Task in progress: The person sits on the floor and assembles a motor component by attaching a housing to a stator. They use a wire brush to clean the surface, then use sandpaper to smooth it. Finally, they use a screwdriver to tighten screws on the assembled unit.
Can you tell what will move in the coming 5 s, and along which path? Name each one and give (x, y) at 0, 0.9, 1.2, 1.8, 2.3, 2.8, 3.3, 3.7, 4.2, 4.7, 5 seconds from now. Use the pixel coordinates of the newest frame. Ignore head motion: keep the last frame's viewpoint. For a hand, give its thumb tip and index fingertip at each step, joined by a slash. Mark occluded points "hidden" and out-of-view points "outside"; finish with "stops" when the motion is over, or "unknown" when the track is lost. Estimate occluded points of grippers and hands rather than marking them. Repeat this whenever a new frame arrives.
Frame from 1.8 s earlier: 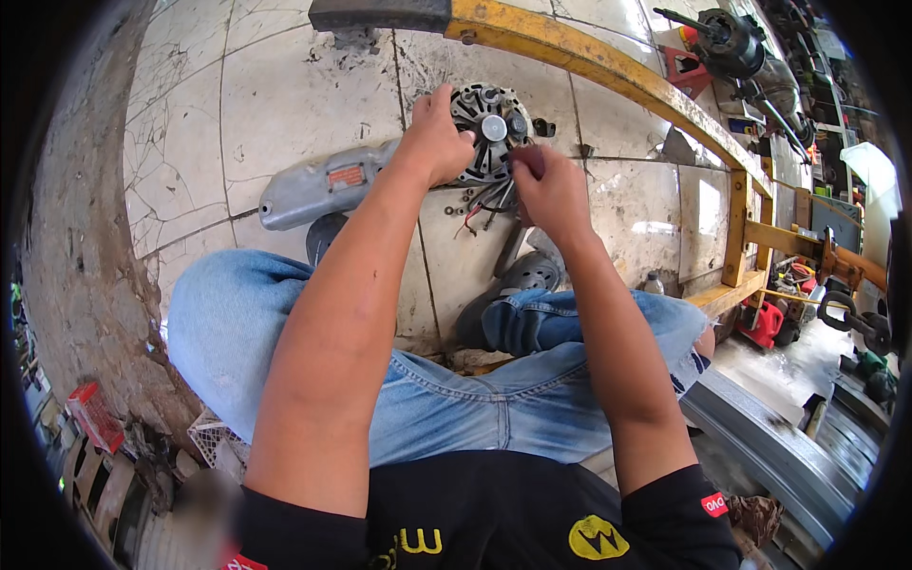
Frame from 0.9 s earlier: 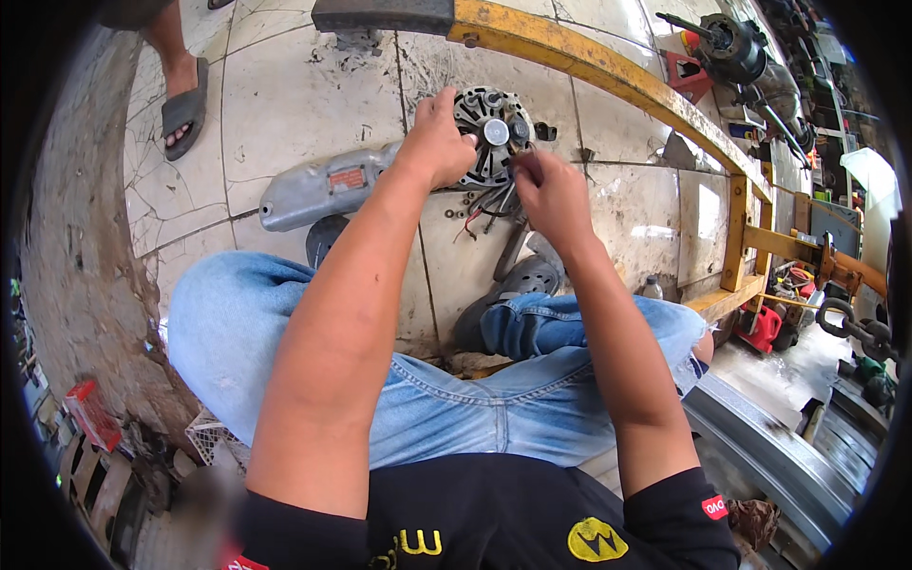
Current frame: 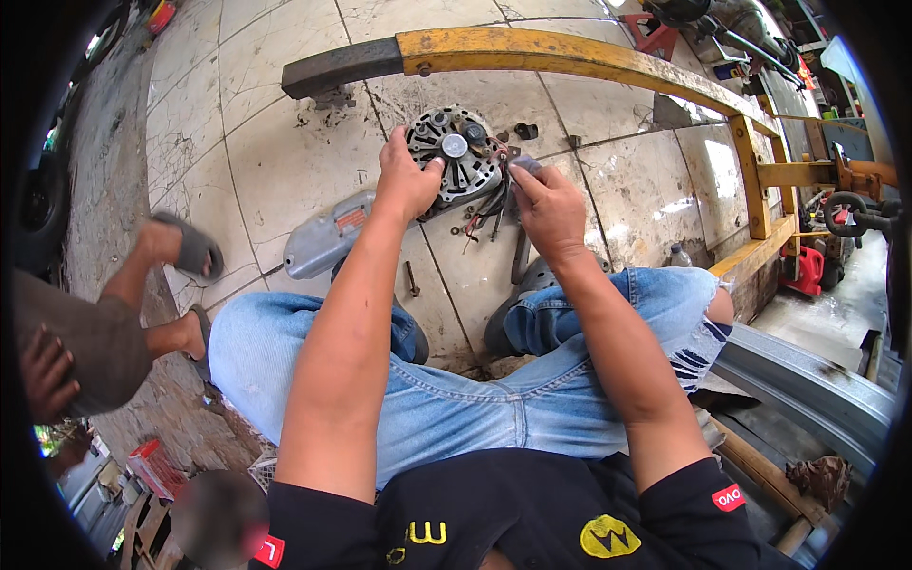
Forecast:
red sandpaper with pale backing: (523, 170) (503, 164) (503, 164) (503, 163) (501, 165) (501, 164) (518, 157) (501, 169) (566, 168) (535, 189) (530, 185)
right hand: (517, 194)/(512, 172) (519, 191)/(497, 168) (515, 191)/(497, 170) (518, 193)/(495, 172) (515, 194)/(496, 175) (514, 191)/(496, 172) (528, 189)/(508, 160) (519, 196)/(496, 173) (560, 182)/(553, 167) (531, 185)/(528, 171) (533, 177)/(531, 162)

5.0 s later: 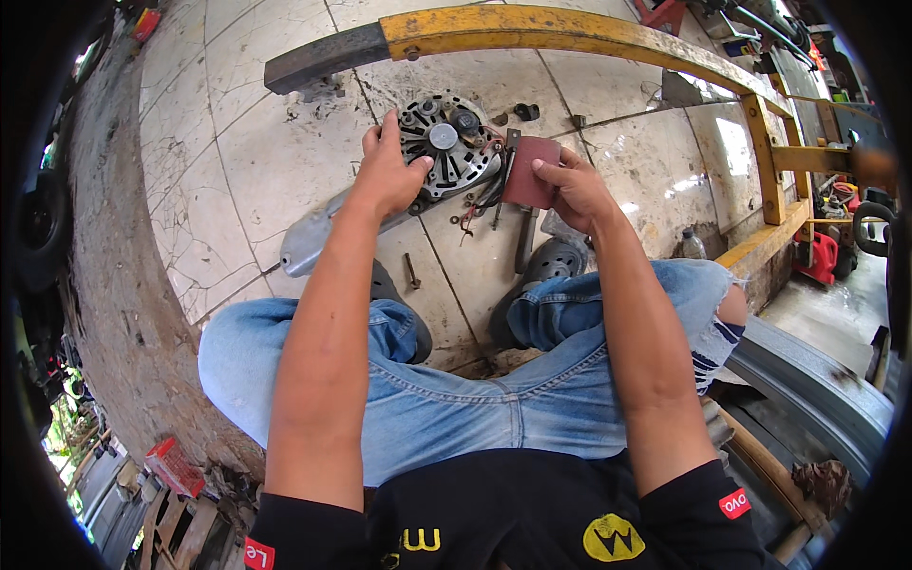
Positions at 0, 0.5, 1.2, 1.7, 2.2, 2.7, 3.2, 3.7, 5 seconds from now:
round metal alternator: (445, 145) (431, 160) (394, 181) (379, 192) (373, 188) (430, 161) (434, 155) (445, 149) (448, 144)
red sandpaper with pale backing: (532, 171) (503, 188) (459, 203) hidden hidden hidden (488, 192) (522, 166) (546, 146)
left hand: (425, 160)/(388, 111) (409, 179)/(376, 126) (386, 164)/(350, 149) (373, 196)/(335, 159) (364, 191)/(331, 155) (455, 154)/(418, 100) (427, 125)/(399, 107) (436, 210)/(395, 150) (399, 194)/(378, 178)
right hand: (535, 163)/(532, 147) (490, 165)/(486, 162) (435, 208)/(455, 203) (390, 258)/(404, 248) (393, 248)/(396, 248) (432, 218)/(448, 222) (471, 191)/(481, 181) (528, 180)/(512, 156) (554, 160)/(544, 140)

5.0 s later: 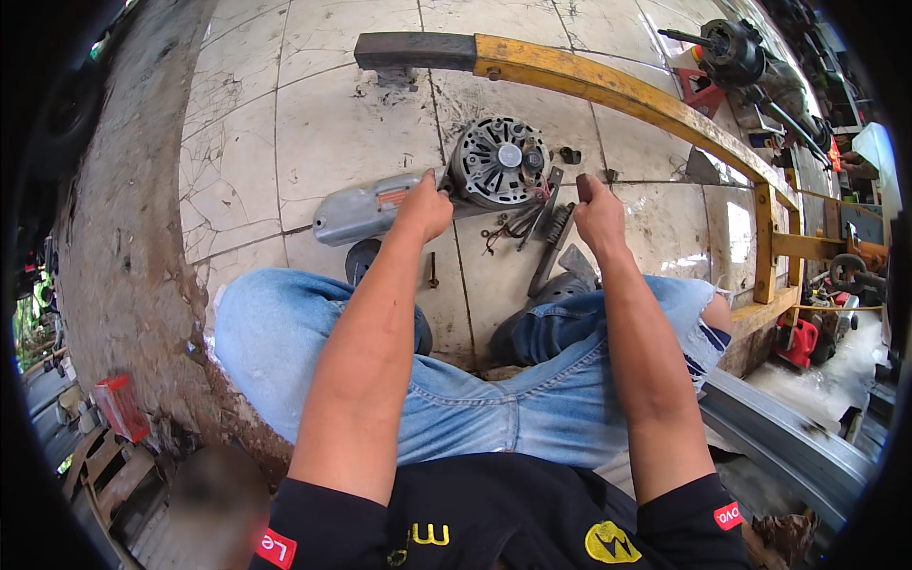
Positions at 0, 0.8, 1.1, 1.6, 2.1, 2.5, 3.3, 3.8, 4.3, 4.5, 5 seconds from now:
round metal alternator: (500, 162) (504, 170) (505, 172) (514, 173) (527, 198) (500, 182) (475, 193) (495, 198) (491, 200) (489, 198) (483, 197)
red sandpaper with pale backing: (584, 187) hidden hidden hidden hidden hidden hidden (559, 183) (556, 178) (556, 176) (553, 168)
left hand: (445, 193)/(427, 174) (444, 178)/(463, 205) (447, 172)/(469, 198) (447, 167)/(459, 186) (484, 175)/(464, 179) (478, 188)/(434, 166) (479, 205)/(435, 202) (504, 221)/(457, 205) (484, 213)/(454, 215) (441, 184)/(422, 199) (426, 183)/(434, 205)
right hand: (588, 200)/(583, 181) (554, 122)/(553, 141) (536, 123)/(535, 150) (555, 133)/(544, 150) (578, 182)/(554, 183) (554, 165)/(529, 163) (523, 155)/(504, 154) (505, 167)/(520, 169) (510, 162)/(513, 164) (508, 157)/(511, 161) (491, 151)/(500, 153)

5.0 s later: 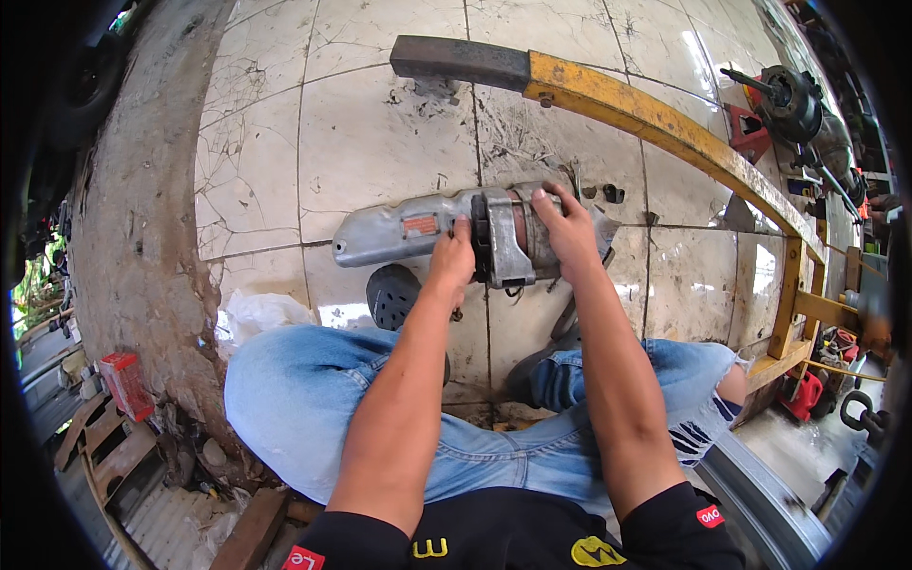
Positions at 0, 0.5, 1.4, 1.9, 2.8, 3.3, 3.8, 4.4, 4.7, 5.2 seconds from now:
round metal alternator: (519, 235) (502, 218) (499, 216) (501, 219) (499, 215) (498, 216) (513, 215) stops
wire brush: (564, 316) (564, 316) (564, 316) (564, 316) (589, 289) (606, 283) (551, 271) (548, 188) (514, 153) (523, 153)
left hand: (460, 214)/(465, 233) (452, 196)/(423, 204) (470, 193)/(447, 187) (468, 199)/(451, 192) (475, 193)/(448, 186) (468, 196)/(444, 189) (489, 192)/(463, 187) stops
right hand: (535, 191)/(543, 188) (521, 164)/(524, 172) (581, 304)/(582, 309) (554, 269)/(560, 274) (567, 296)/(577, 299) (593, 284)/(605, 292) (557, 311)/(571, 264) (573, 239)/(575, 190) (534, 189)/(534, 149) (542, 185)/(540, 147)

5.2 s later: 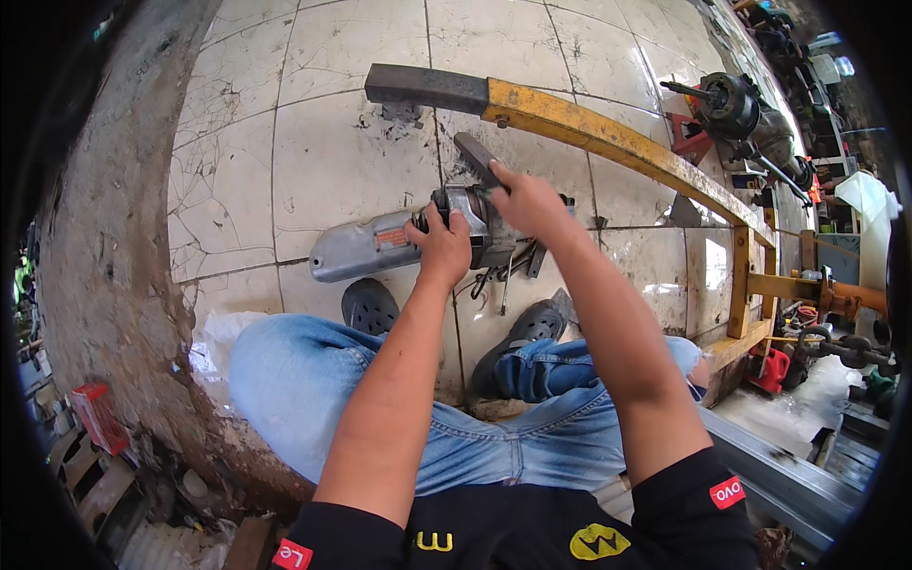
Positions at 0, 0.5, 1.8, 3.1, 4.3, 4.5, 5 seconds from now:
round metal alternator: (477, 225) (476, 225) (476, 230) (471, 222) (462, 222) (457, 222) (455, 223)
wire brush: (486, 167) (520, 170) (463, 156) (540, 226) (536, 220) (577, 216) (586, 241)
left hand: (454, 210)/(424, 204) (453, 209)/(423, 204) (454, 219)/(428, 212) (439, 201)/(418, 197) (432, 201)/(412, 196) stops
right hand: (499, 196)/(495, 164) (531, 210)/(527, 182) (490, 176)/(483, 161) (512, 269)/(529, 231) (504, 262)/(522, 226) (528, 259)/(551, 226) (560, 253)/(583, 240)

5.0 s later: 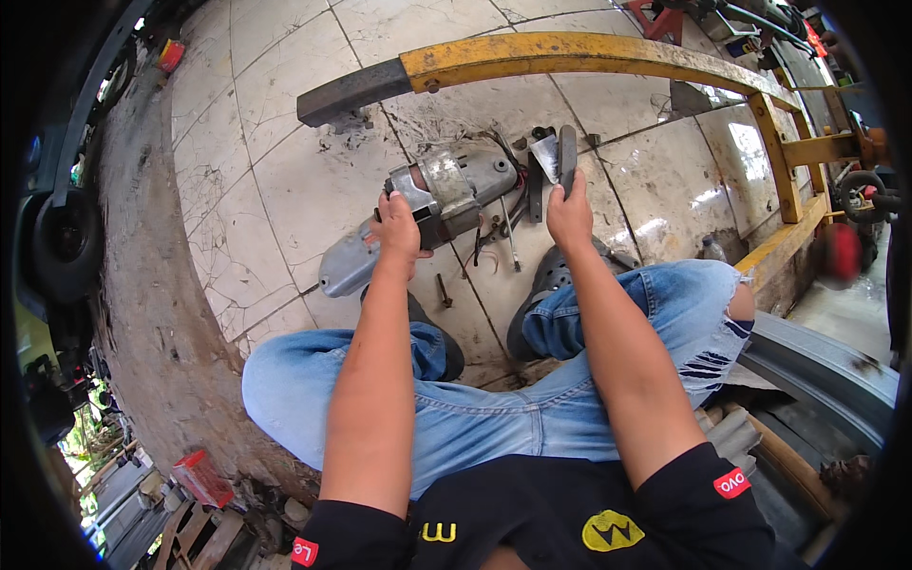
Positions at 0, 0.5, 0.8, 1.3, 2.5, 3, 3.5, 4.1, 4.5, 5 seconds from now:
red sandpaper with pale backing: (546, 157) (546, 157) (547, 152) (501, 123) (387, 165) (394, 184) (408, 185) (385, 188) (392, 190) (413, 183)
wire brush: (567, 167) (593, 195) (584, 204) (584, 204) hidden hidden hidden hidden hidden hidden
left hand: (393, 192)/(385, 194) (396, 195)/(387, 198) (396, 198)/(390, 200) (425, 205)/(396, 201) (474, 222)/(401, 194) stops
right hand: (557, 188)/(579, 166) (568, 215)/(583, 201) (546, 189)/(557, 176) (526, 133)/(527, 116) (455, 184)/(420, 171) (459, 201)/(423, 194) (487, 221)/(433, 190) (480, 212)/(415, 192) (496, 213)/(431, 194) (490, 217)/(432, 193)

